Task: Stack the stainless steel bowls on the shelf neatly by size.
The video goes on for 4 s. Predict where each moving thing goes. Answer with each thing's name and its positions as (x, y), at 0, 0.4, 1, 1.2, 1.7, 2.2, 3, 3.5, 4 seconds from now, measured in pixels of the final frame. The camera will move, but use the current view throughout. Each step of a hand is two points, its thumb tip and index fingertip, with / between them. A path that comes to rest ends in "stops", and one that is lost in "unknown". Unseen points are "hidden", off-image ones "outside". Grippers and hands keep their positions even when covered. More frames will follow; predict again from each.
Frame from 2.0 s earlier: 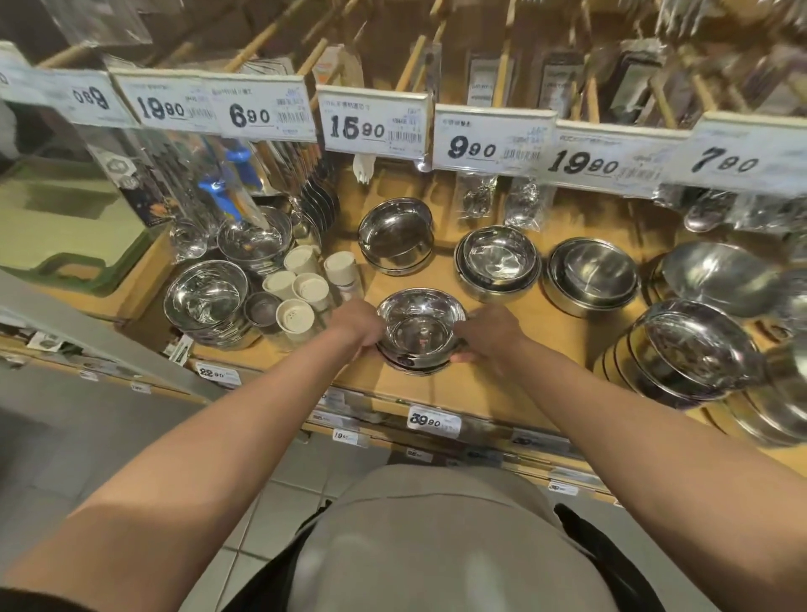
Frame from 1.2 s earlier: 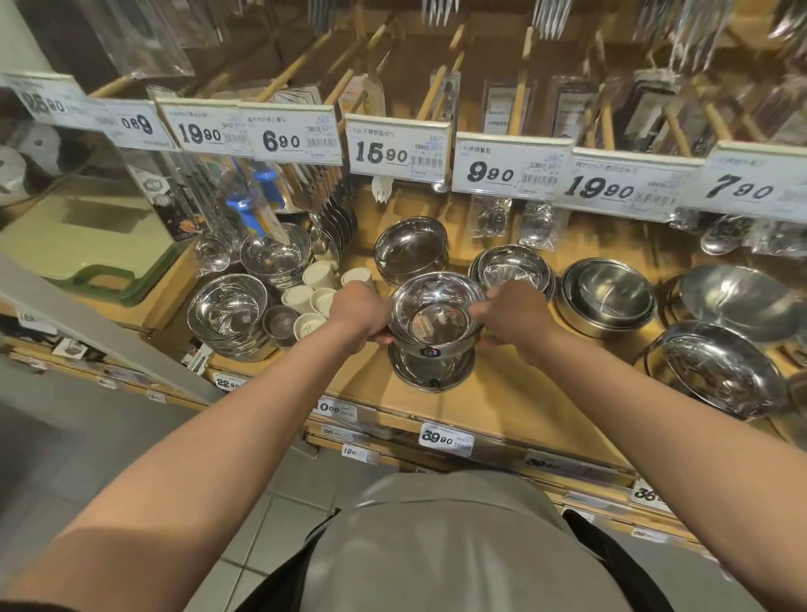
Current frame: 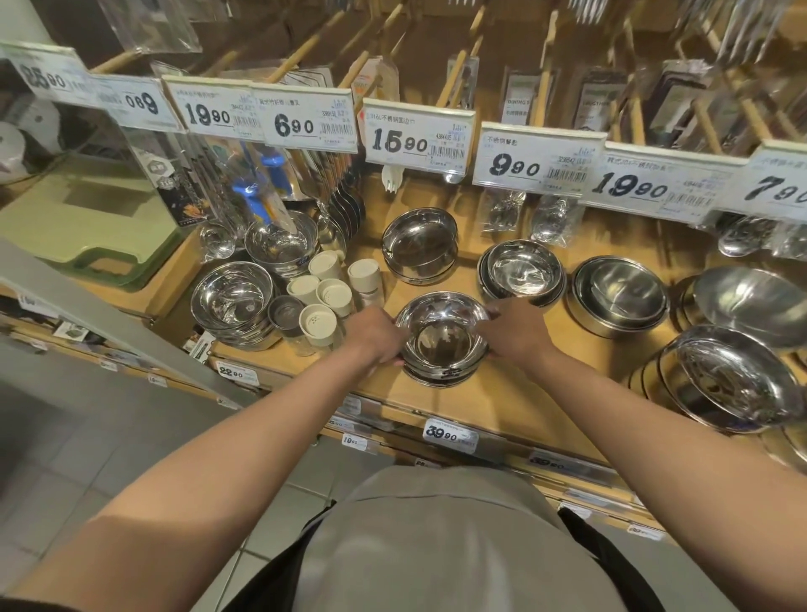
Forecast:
left hand: (408, 332)/(399, 343) (402, 329)/(394, 345) (404, 331)/(393, 342) (399, 322)/(388, 327) (399, 319)/(392, 317) (407, 329)/(399, 338) (398, 329)/(399, 331) (399, 340)/(403, 342) (398, 342)/(401, 341)
right hand: (480, 326)/(484, 339) (484, 331)/(486, 342) (481, 329)/(474, 345) (480, 316)/(491, 335) (478, 325)/(484, 332) (482, 326)/(486, 344) (462, 346)/(472, 340) (459, 351)/(465, 340) (468, 358)/(459, 355)

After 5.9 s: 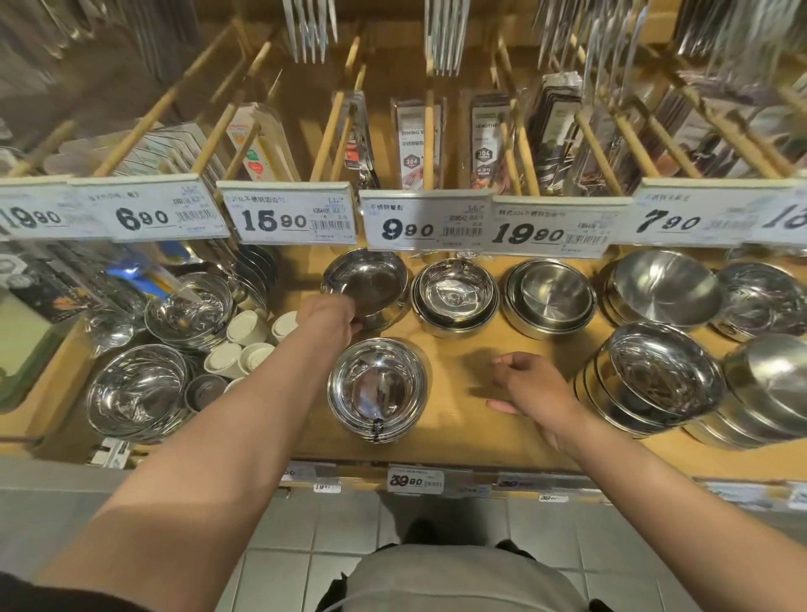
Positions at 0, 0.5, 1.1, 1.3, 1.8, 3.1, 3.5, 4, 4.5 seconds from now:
wide polished steel bowl: (366, 285) (422, 318) (490, 344) (497, 337) (480, 378) (488, 398) stops
left hand: (350, 310)/(343, 304) (389, 329)/(375, 304) (448, 336)/(429, 333) (451, 359)/(453, 356) (464, 337)/(470, 312) (344, 410)/(361, 403) (363, 350)/(373, 347) (339, 311)/(352, 309) (346, 311)/(357, 306)
right hand: (490, 366)/(484, 363) (486, 326)/(474, 326) (514, 366)/(509, 352) (511, 373)/(535, 357) (521, 390)/(517, 384) (527, 398)/(523, 376) (502, 351)/(508, 329) (475, 290)/(482, 285) (491, 288)/(493, 290)

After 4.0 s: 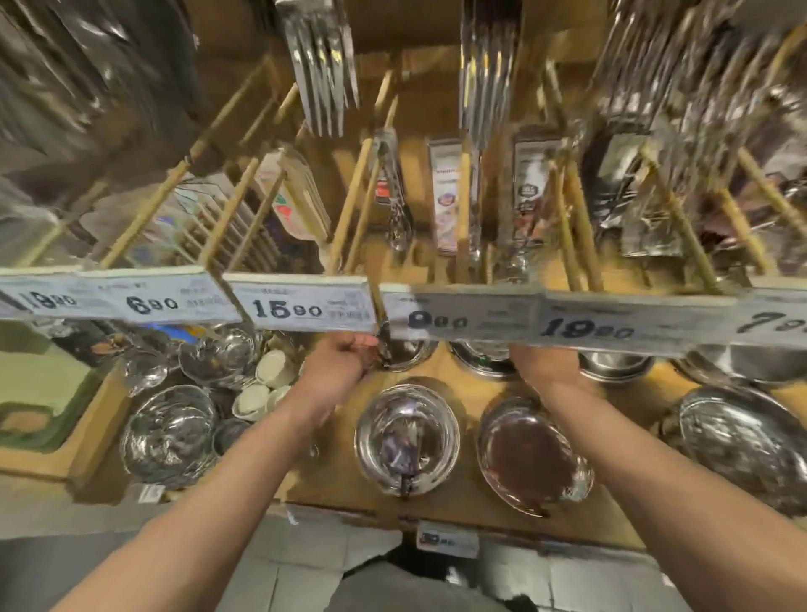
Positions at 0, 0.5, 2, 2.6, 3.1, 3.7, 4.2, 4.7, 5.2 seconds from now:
polished steel bowl with blue sticker: (741, 444) (741, 444) (753, 423) (753, 426) (757, 429) (766, 435) (768, 438) (778, 444) (778, 444)
left hand: (368, 354)/(381, 354) (374, 356)/(387, 350) (712, 429)/(708, 440) (703, 428)/(712, 442) (703, 426)/(716, 440) (704, 431)/(714, 442) (708, 431)/(714, 440) (671, 408)/(666, 408) (476, 410)/(486, 411)
right hand: (515, 332)/(523, 324) (533, 331)/(535, 331) outside outside outside outside outside outside (725, 435)/(712, 461)

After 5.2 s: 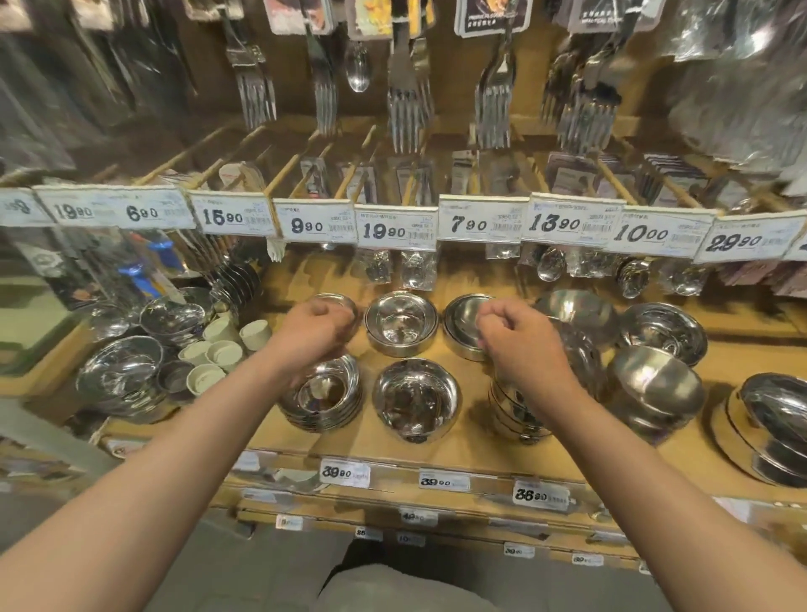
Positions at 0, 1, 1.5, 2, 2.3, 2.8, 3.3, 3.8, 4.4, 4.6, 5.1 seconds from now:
small rimmed steel bowl: (335, 309) (335, 309) (335, 309) (317, 316) (323, 319) (319, 306) (289, 294) (338, 332) (364, 344) (355, 352) (346, 365)
small rimmed steel bowl: (401, 319) (401, 319) (390, 324) (390, 316) (396, 325) (374, 326) (364, 341) (368, 360) (361, 365) (353, 371) (342, 385)
left hand: (348, 321)/(355, 324) (294, 307)/(299, 306) (298, 307)/(295, 309) (293, 303)/(291, 304) (293, 313)/(291, 316) (288, 308)/(289, 310) (253, 296)/(251, 289) (295, 355)/(295, 350) (323, 355)/(328, 353) (312, 364)/(319, 353) (306, 364)/(299, 359)
right hand: (485, 321)/(475, 334) (419, 329)/(432, 337) (418, 328)/(420, 332) (408, 334)/(415, 333) (408, 354)/(431, 333) (404, 339)/(406, 325) (387, 362)/(402, 340) (376, 374)/(389, 348) (378, 349)/(381, 348) (386, 354)/(388, 362) (379, 360)/(382, 375)

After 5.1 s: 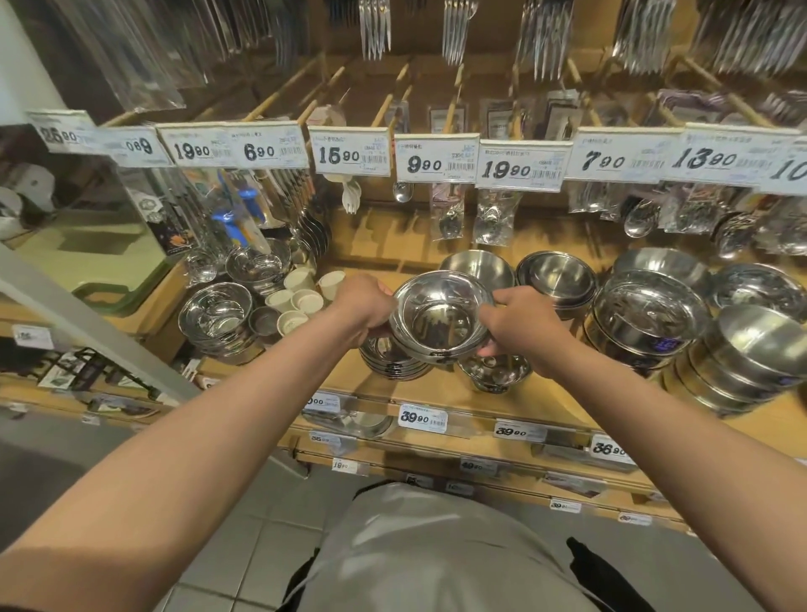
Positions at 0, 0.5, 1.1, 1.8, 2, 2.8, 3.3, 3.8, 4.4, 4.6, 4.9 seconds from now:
small rimmed steel bowl: (441, 313) (419, 311) (406, 315) (404, 326) (406, 326) (403, 325) (395, 329) stops
small rimmed steel bowl: (441, 331) (418, 327) (400, 326) (397, 335) (399, 336) (395, 334) hidden hidden hidden hidden hidden
brushed steel bowl with dark sticker: (478, 270) (478, 270) (478, 270) (478, 270) (478, 270) (478, 270) (478, 270) (478, 270) (473, 278) (462, 283) (475, 267)
left hand: (401, 311)/(395, 305) (368, 316)/(366, 305) (360, 308)/(360, 301) (351, 314)/(357, 313) (352, 314)/(363, 307) (354, 325)/(357, 327) (397, 260)/(386, 261) (434, 264)/(433, 274) (455, 275)/(446, 284) (442, 270)/(436, 274) (452, 265)/(452, 266)
right hand: (478, 309)/(478, 323) (461, 302)/(469, 317) (432, 307)/(435, 314) (418, 318)/(428, 319) (425, 320)/(432, 319) (419, 316)/(423, 316) (517, 283)/(515, 307) (531, 311)/(522, 320) (544, 327)/(537, 319) (546, 320)/(540, 311) (577, 338)/(566, 327)

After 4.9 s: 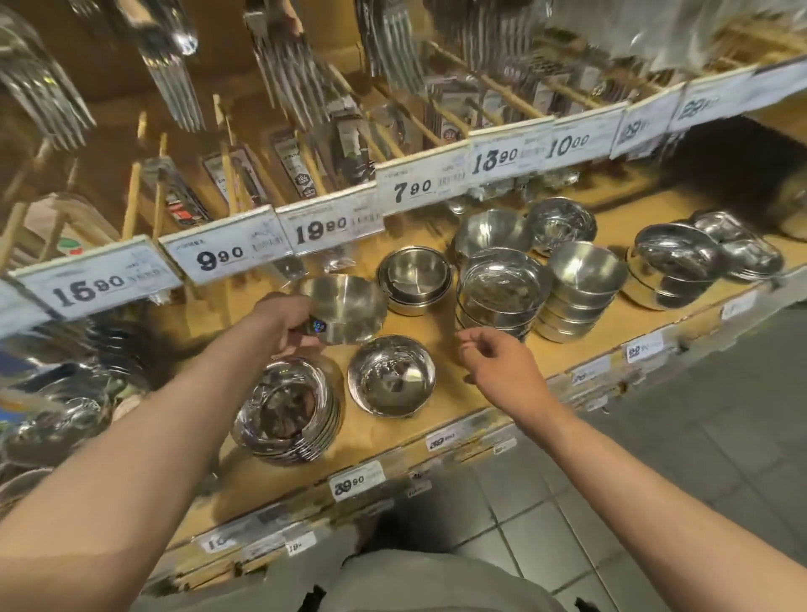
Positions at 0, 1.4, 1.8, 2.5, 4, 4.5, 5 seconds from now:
brushed steel bowl with dark sticker: (338, 309) (419, 247) (394, 261) (384, 306) (381, 305) (424, 303) (493, 469)
brushed steel bowl with pink sticker: (492, 233) (492, 233) (492, 233) (503, 241) (637, 183) (729, 220) (565, 366)
left hand: (314, 315)/(314, 317) (390, 252)/(389, 249) (365, 272)/(364, 267) (383, 353)/(369, 349) (373, 356)/(364, 345) (397, 350)/(400, 344) (456, 503)/(471, 520)
right hand: (462, 344)/(449, 341) (617, 206)/(608, 223) (570, 208)/(563, 213) (522, 242)/(528, 241) (671, 190)/(666, 195) (779, 241)/(757, 243) (652, 378)/(626, 376)

